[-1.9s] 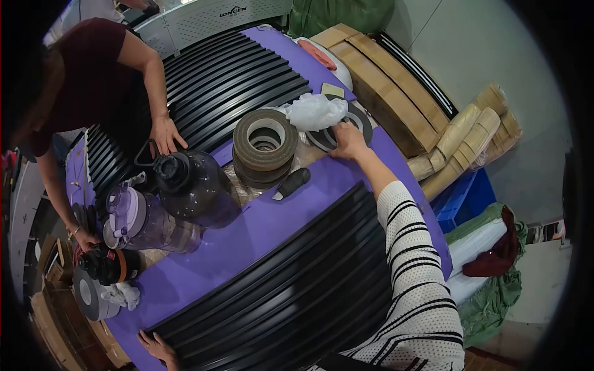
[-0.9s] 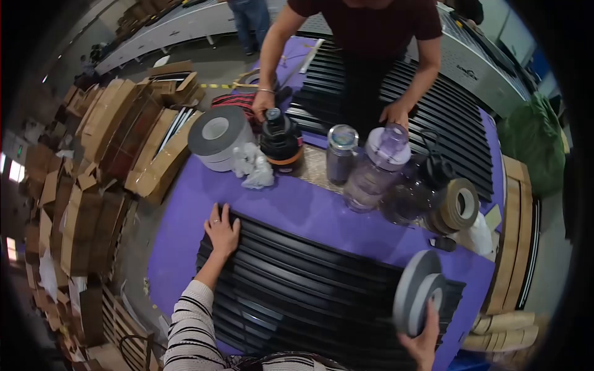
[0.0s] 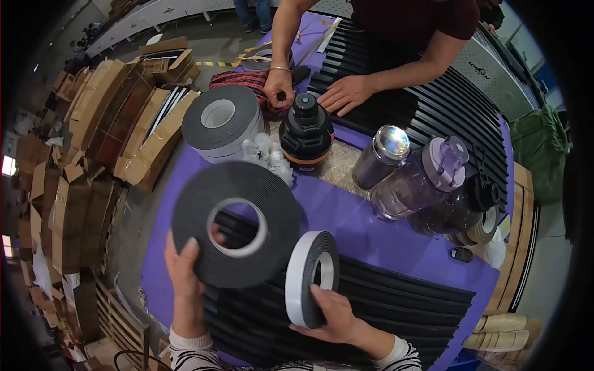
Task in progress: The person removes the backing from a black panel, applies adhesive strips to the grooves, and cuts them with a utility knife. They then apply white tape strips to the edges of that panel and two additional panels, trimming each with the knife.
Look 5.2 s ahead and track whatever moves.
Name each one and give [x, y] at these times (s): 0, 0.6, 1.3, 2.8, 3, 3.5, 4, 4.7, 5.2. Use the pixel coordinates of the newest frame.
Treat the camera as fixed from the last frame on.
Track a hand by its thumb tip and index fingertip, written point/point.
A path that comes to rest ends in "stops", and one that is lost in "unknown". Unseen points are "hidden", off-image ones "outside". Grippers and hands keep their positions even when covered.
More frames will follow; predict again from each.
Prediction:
small foam tape roll: [313, 279] [370, 308] [386, 341] outside outside outside outside outside outside
large foam tape roll: [237, 225] [215, 113] stops
left hand: [195, 241]/[195, 217] [216, 94]/[204, 79] [322, 346]/[332, 333] [185, 321]/[187, 320] [185, 320]/[185, 316] [186, 320]/[185, 317] [184, 315]/[176, 315] outside outside
right hand: [296, 322]/[308, 285] [364, 346]/[384, 292] [408, 368]/[405, 331] outside outside outside outside outside outside

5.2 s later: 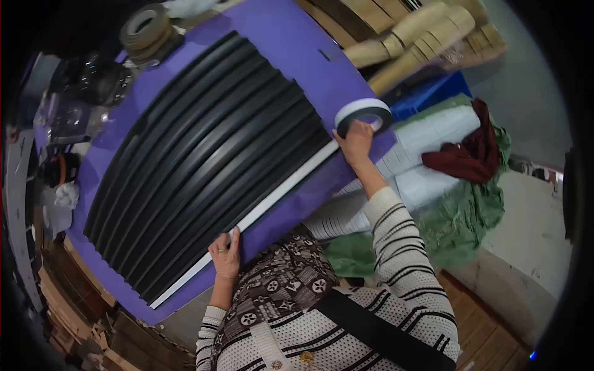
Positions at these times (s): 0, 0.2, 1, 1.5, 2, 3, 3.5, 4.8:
small foam tape roll: [363, 118] [360, 110] [358, 109] [353, 104] [353, 104] [353, 104] [353, 104] [297, 155]
black utility knife: [167, 51] [167, 51] [167, 51] [167, 51] [164, 55] [338, 152] [303, 54] [274, 50]
long black plastic panel strip: [243, 220] [243, 220] [243, 220] [243, 220] [243, 220] [243, 220] [243, 220] [227, 227]
left hand: [234, 243]/[238, 228] [232, 244]/[235, 227] [235, 235]/[241, 223] [264, 215]/[269, 197] [258, 215]/[263, 194] [307, 177]/[313, 159] [307, 178]/[312, 160] [197, 269]/[179, 263]
right hand: [333, 133]/[350, 126] [339, 133]/[348, 115] [340, 135]/[347, 120] [309, 162]/[315, 159] [156, 59]/[150, 54] [338, 158]/[344, 150] [297, 67]/[303, 48] [296, 188]/[286, 168]

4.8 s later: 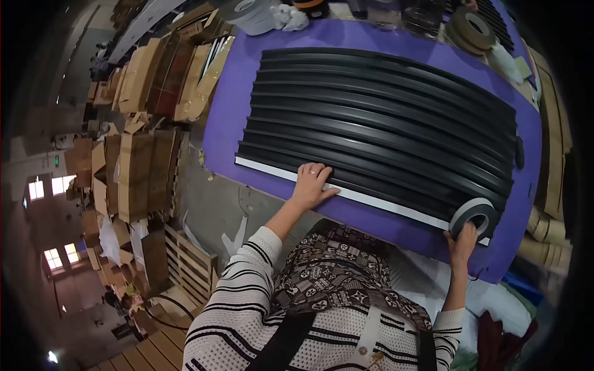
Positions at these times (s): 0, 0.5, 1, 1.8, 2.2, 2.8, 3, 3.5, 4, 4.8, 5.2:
small foam tape roll: [473, 220] [466, 233] [385, 196] [458, 209] [457, 210] [459, 214] [507, 245] [517, 237] [523, 227] stops
black utility knife: [520, 152] [520, 152] [520, 152] [520, 152] [520, 152] [520, 152] [520, 152] [520, 152] [520, 152] [491, 242] [505, 237]
long black plastic panel strip: [343, 189] [364, 208] [352, 233] stops
left hand: [337, 191]/[332, 169] [322, 209]/[322, 191] [342, 210]/[348, 200] [241, 144]/[241, 145] [241, 146]/[240, 145] [404, 207]/[413, 200] [409, 207]/[424, 201] [407, 203]/[425, 199] [411, 204]/[424, 197] [459, 221]/[475, 218] [460, 219]/[475, 217]
right hand: [449, 234]/[464, 218] [440, 248]/[456, 234] [349, 200]/[377, 185] [428, 198]/[442, 203] [424, 198]/[440, 212] [447, 206]/[462, 197] [513, 246]/[512, 240] [500, 224]/[508, 230] [525, 179]/[532, 176] [491, 244]/[496, 242] [504, 239]/[509, 237]

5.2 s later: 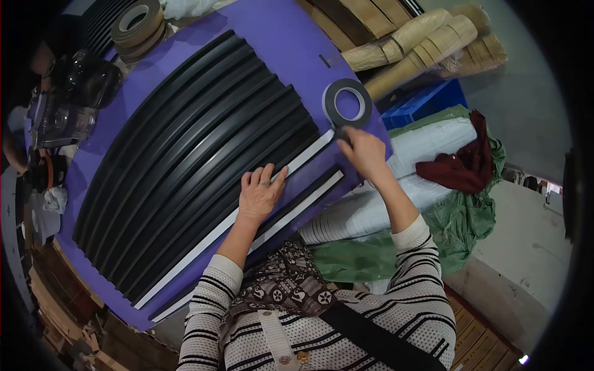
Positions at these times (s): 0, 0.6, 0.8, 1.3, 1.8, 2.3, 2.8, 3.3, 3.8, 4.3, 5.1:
small foam tape roll: [347, 104] [346, 102] [396, 90] [279, 155] [161, 246] [243, 194] [245, 181] [241, 195] [295, 137] [341, 99] [339, 89]
black utility knife: [342, 135] [276, 57] [276, 57] [276, 57] [276, 57] [276, 57] [276, 57] [276, 57] [276, 57] [276, 57] [268, 52]
long black plastic panel strip: [232, 214] [232, 214] [232, 214] [228, 224] [252, 226] stops
left hand: [279, 184]/[286, 169] [279, 184]/[286, 168] [280, 184]/[286, 168] [183, 254]/[179, 255] [163, 280]/[162, 270] [130, 301]/[130, 299] [129, 295]/[128, 294] [126, 296]/[128, 296] [223, 224]/[214, 209] [218, 223]/[218, 205] [219, 219]/[215, 203]
right hand: [340, 141]/[345, 130] [320, 119]/[338, 101] [387, 87]/[391, 88] [279, 189]/[271, 173] [149, 274]/[146, 237] [216, 209]/[218, 179] [214, 205]/[229, 193] [211, 208]/[219, 199] [303, 140]/[298, 129] [314, 114]/[329, 106] [270, 53]/[277, 36]

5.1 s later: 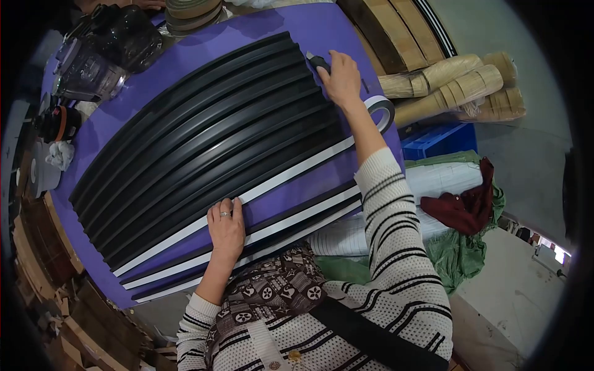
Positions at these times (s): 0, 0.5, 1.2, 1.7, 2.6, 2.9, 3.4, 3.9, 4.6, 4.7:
small foam tape roll: [377, 115] [377, 115] [377, 115] [372, 113] [205, 213] [184, 234] [256, 172] [255, 177] [361, 125] [382, 115]
black utility knife: [318, 64] [353, 157] [321, 62] [319, 67] stops
left hand: [236, 214]/[237, 197] [295, 176]/[304, 162] [295, 175]/[304, 161] [295, 177]/[305, 163] [186, 247]/[181, 238] [145, 261]/[145, 254] [109, 260]/[110, 260] [109, 260]/[109, 259] [230, 202]/[231, 186] [231, 200]/[233, 183]
right hand: [322, 66]/[333, 52] [352, 162]/[356, 149] [322, 72]/[331, 58] [346, 117]/[351, 110] [191, 224]/[190, 186] [175, 242]/[182, 191] [228, 182]/[236, 173] [223, 185]/[234, 176] [364, 122]/[363, 116] [357, 113]/[361, 113]

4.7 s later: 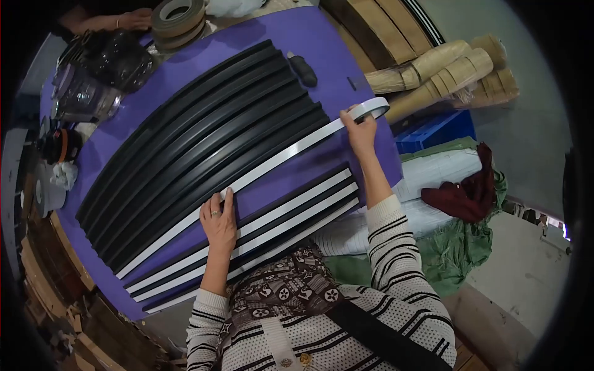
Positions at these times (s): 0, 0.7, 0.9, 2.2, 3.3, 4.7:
small foam tape roll: [368, 110] [356, 105] [364, 90] [360, 114] [319, 112] [160, 225]
black utility knife: [303, 70] [303, 70] [303, 70] [344, 137] [288, 56] [288, 56]
long black plastic panel strip: [224, 189] [224, 189] [224, 189] [224, 189] [216, 201] [150, 264]
left hand: [229, 207]/[230, 191] [227, 209]/[229, 192] [226, 210]/[226, 191] [283, 163]/[287, 143] [275, 167]/[274, 154] [122, 270]/[121, 268]
right hand: [343, 111]/[348, 111] [334, 121]/[348, 115] [329, 97]/[339, 92] [342, 145]/[346, 138] [282, 140]/[281, 112] [144, 227]/[151, 187]

